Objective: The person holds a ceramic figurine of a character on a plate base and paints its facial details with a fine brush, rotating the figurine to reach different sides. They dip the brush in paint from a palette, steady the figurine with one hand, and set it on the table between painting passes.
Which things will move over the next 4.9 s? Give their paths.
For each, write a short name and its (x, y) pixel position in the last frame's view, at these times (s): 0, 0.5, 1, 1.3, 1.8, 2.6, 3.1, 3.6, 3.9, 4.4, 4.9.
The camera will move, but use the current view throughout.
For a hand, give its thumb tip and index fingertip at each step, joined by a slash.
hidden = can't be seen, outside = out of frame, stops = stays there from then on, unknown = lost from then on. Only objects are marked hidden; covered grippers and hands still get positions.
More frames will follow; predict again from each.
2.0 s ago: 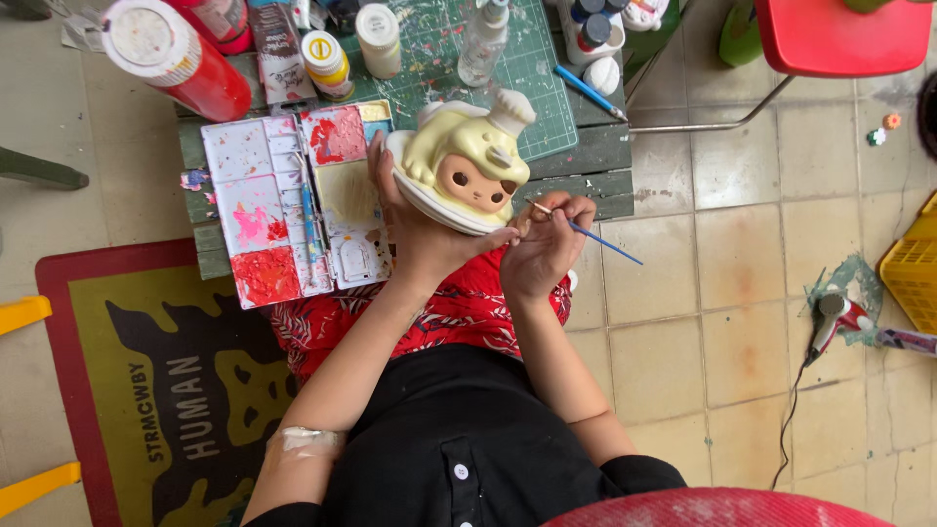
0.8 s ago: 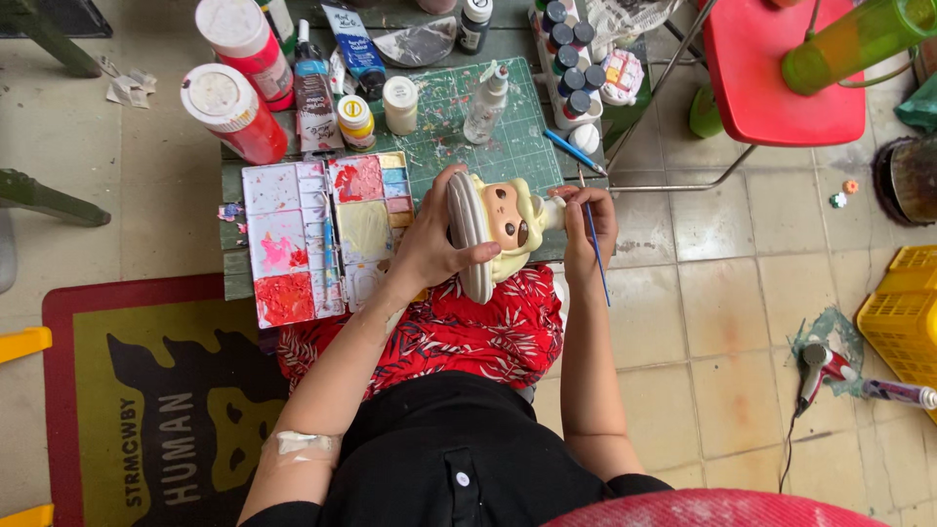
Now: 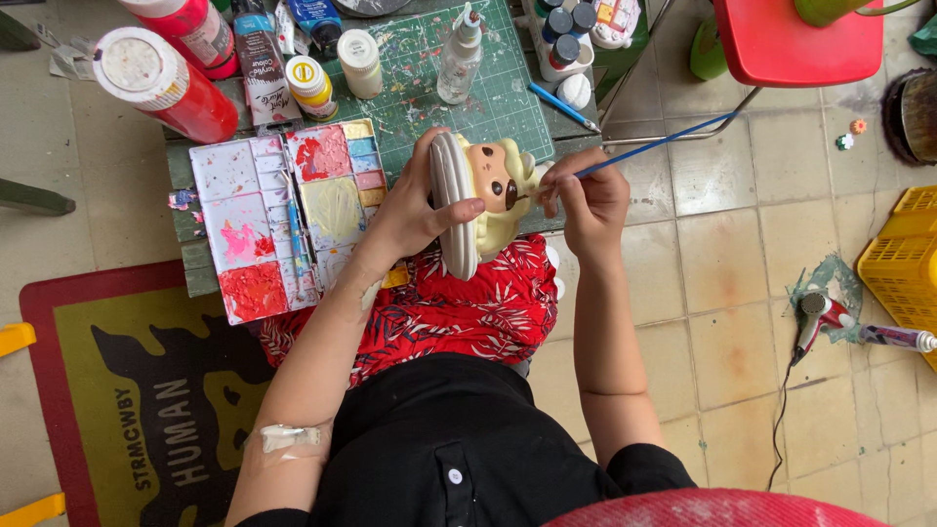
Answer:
pale yellow ceramic figurine with chef hat: (480, 195) (480, 189) (480, 188) (481, 187) (481, 185) (483, 189) (484, 188) (486, 191) (480, 199) (461, 185) (456, 181)
fine blue-handled paintbrush: (627, 155) (621, 163) (619, 156) (617, 152) (622, 147) (623, 161) (628, 163) (674, 172) (618, 209) (578, 173) (564, 147)
left hand: (476, 209)/(440, 126) (479, 204)/(443, 123) (480, 202)/(443, 120) (480, 203)/(443, 120) (481, 201)/(443, 117) (481, 205)/(445, 123) (482, 205)/(449, 123) (479, 210)/(444, 127) (473, 221)/(435, 134) (491, 243)/(389, 152) (497, 231)/(380, 165)
right hand: (567, 174)/(561, 178) (561, 183)/(547, 194) (552, 176)/(543, 187) (549, 172)/(540, 185) (551, 167)/(542, 179) (560, 182)/(547, 188) (562, 177)/(547, 183) (642, 166)/(629, 162) (594, 173)/(581, 167) (528, 149)/(540, 129) (513, 136)/(525, 116)

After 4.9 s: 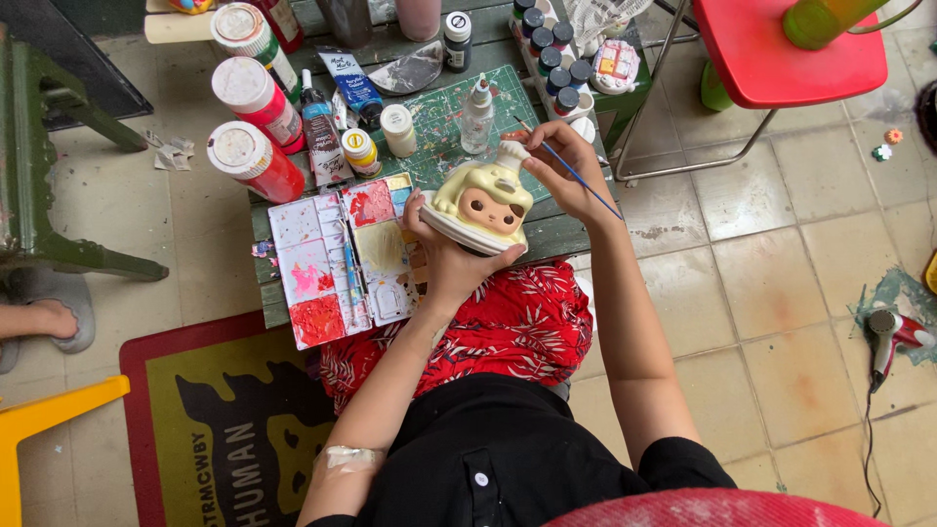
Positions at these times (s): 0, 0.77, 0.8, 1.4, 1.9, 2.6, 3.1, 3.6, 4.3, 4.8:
pale yellow ceramic figurine with chef hat: (480, 203) (509, 204) (509, 203) (474, 190) (468, 191) (490, 212) (512, 235) (513, 232) stops
fine blue-handled paintbrush: (568, 167) (605, 183) (604, 184) (582, 184) (604, 246) (646, 193) (615, 152) (604, 143) stops
left hand: (519, 244)/(418, 196) (535, 256)/(460, 170) (535, 255)/(460, 169) (503, 237)/(420, 171) (496, 233)/(411, 179) (476, 222)/(456, 180) (484, 219)/(479, 198) (490, 210)/(483, 195) stops
right hand: (524, 163)/(533, 146) (569, 167)/(577, 157) (569, 167)/(578, 157) (548, 155)/(559, 148) (578, 215)/(568, 205) (592, 198)/(593, 198) (568, 186)/(566, 195) (554, 176)/(551, 189) (555, 174)/(550, 189) (550, 180)/(553, 191)

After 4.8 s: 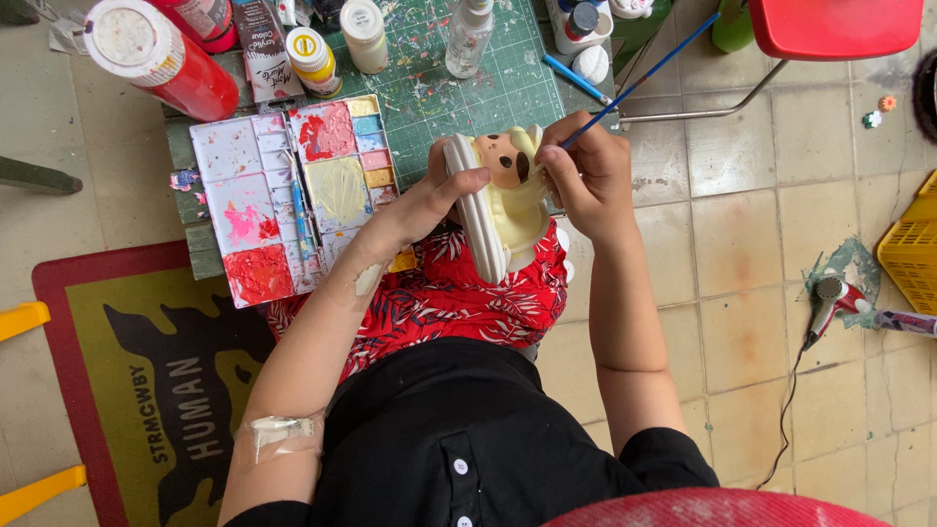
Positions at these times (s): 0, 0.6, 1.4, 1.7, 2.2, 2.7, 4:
pale yellow ceramic figurine with chef hat: (501, 196) (501, 196) (502, 197) (502, 199) (497, 202) (477, 169) (494, 195)
fine blue-handled paintbrush: (624, 95) (622, 101) (625, 106) (627, 108) (706, 157) (614, 143) (620, 79)
left hand: (477, 176)/(467, 148) (477, 178)/(467, 147) (480, 181)/(469, 150) (480, 183)/(469, 152) (473, 192)/(463, 151) (486, 215)/(419, 120) (467, 193)/(452, 147)
right hand: (548, 144)/(550, 158) (543, 145)/(549, 158) (544, 143)/(550, 157) (547, 144)/(550, 158) (679, 130)/(669, 118) (563, 110)/(570, 101) (560, 121)/(556, 129)

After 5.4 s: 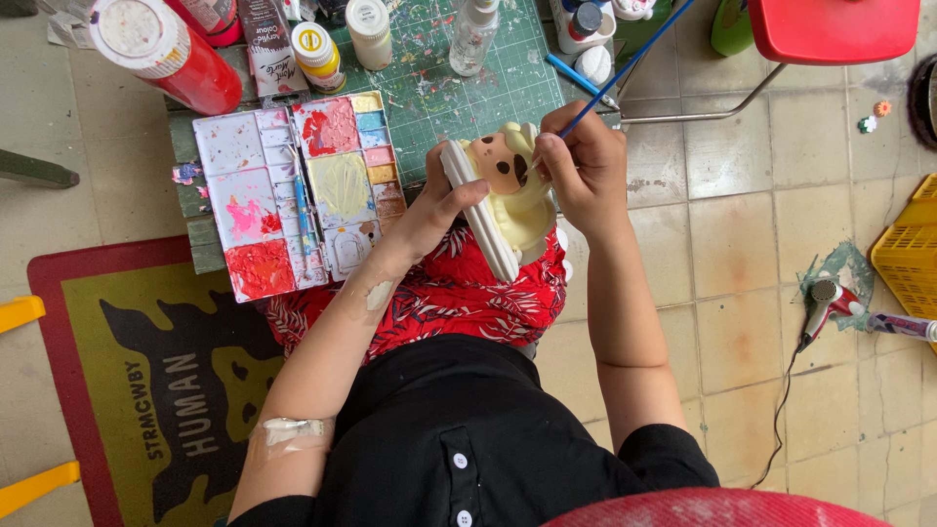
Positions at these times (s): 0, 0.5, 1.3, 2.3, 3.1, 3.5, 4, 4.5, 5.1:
pale yellow ceramic figurine with chef hat: (504, 196) (503, 199) (503, 198) (504, 199) (504, 197) (503, 198) (261, 162) (253, 173) (377, 202)
fine blue-handled paintbrush: (615, 81) (614, 88) (618, 97) (622, 93) (630, 91) (654, 105) (491, 208) (436, 222) (531, 84)
left hand: (478, 190)/(458, 143) (479, 192)/(459, 147) (477, 192)/(462, 148) (479, 191)/(465, 148) (477, 190)/(465, 149) (477, 189)/(459, 143) (128, 203)/(197, 123) (145, 204)/(191, 141) (301, 202)/(354, 169)
right hand: (545, 132)/(547, 143) (549, 135)/(550, 149) (575, 134)/(554, 150) (565, 136)/(550, 155) (579, 127)/(560, 144) (598, 129)/(586, 135) (463, 210)/(465, 205) (416, 228)/(417, 223) (474, 113)/(469, 115)

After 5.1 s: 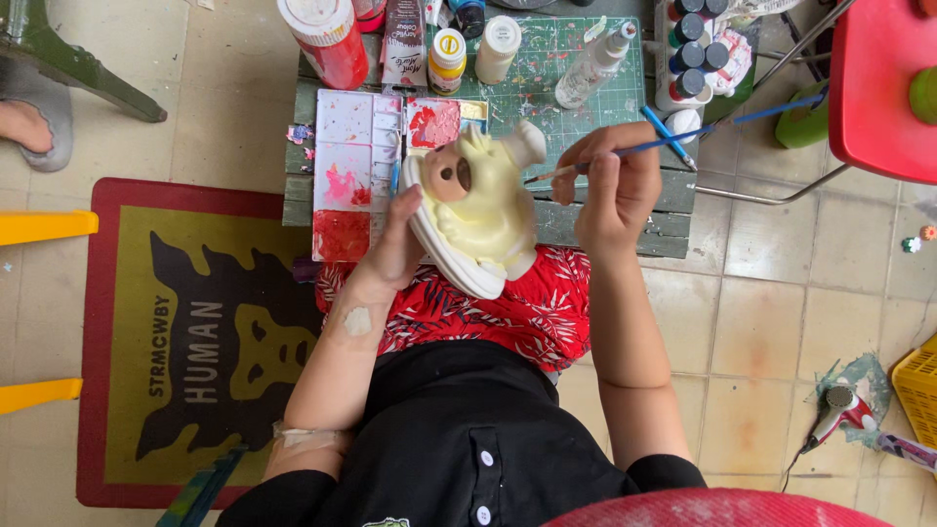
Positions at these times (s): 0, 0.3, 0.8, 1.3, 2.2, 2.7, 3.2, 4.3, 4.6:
pale yellow ceramic figurine with chef hat: (473, 206) (492, 215) (497, 220) (497, 220) (498, 223) (522, 203) (585, 186) (616, 173) (606, 189)
fine blue-handled paintbrush: (666, 141) (645, 93) (600, 87) (600, 86) (617, 92) (686, 138) (747, 167) (740, 153) (717, 156)
left hand: (414, 191)/(455, 172) (448, 199)/(482, 190) (455, 205)/(480, 188) (457, 205)/(477, 187) (459, 209)/(477, 188) (504, 227)/(466, 145) (602, 246)/(523, 133) (632, 242)/(557, 130) (603, 253)/(534, 143)
right hand: (606, 153)/(596, 153) (556, 141)/(553, 151) (532, 147)/(533, 158) (531, 149)/(531, 161) (549, 142)/(542, 156) (663, 118)/(629, 117) (736, 127)/(703, 126) (676, 126)/(728, 118) (649, 156)/(704, 140)

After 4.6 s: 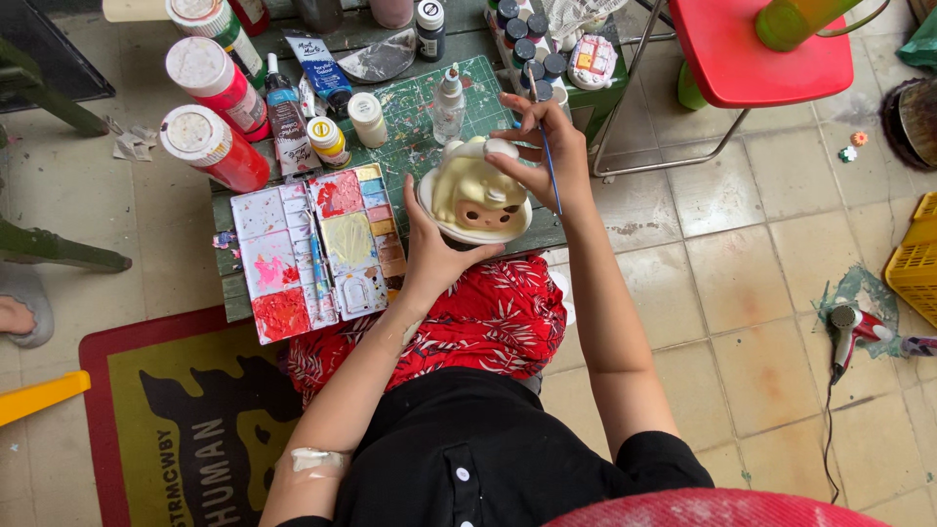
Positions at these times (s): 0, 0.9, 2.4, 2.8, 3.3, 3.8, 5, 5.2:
fine blue-handled paintbrush: (543, 139) (524, 110) (553, 191) (555, 183) (560, 190) (564, 196) (663, 280) (619, 337)
left hand: (500, 246)/(409, 176) (464, 222)/(410, 172) (429, 215)/(454, 212) (428, 202)/(452, 192) (452, 214)/(433, 205) (456, 214)/(427, 211) (343, 251)/(353, 241) (268, 285)/(284, 290)
right hand: (493, 156)/(529, 131) (472, 120)/(508, 98) (499, 206)/(542, 187) (503, 195)/(548, 176) (513, 202)/(553, 187) (516, 207)/(557, 196) (662, 250)/(662, 243) (618, 296)/(617, 276)

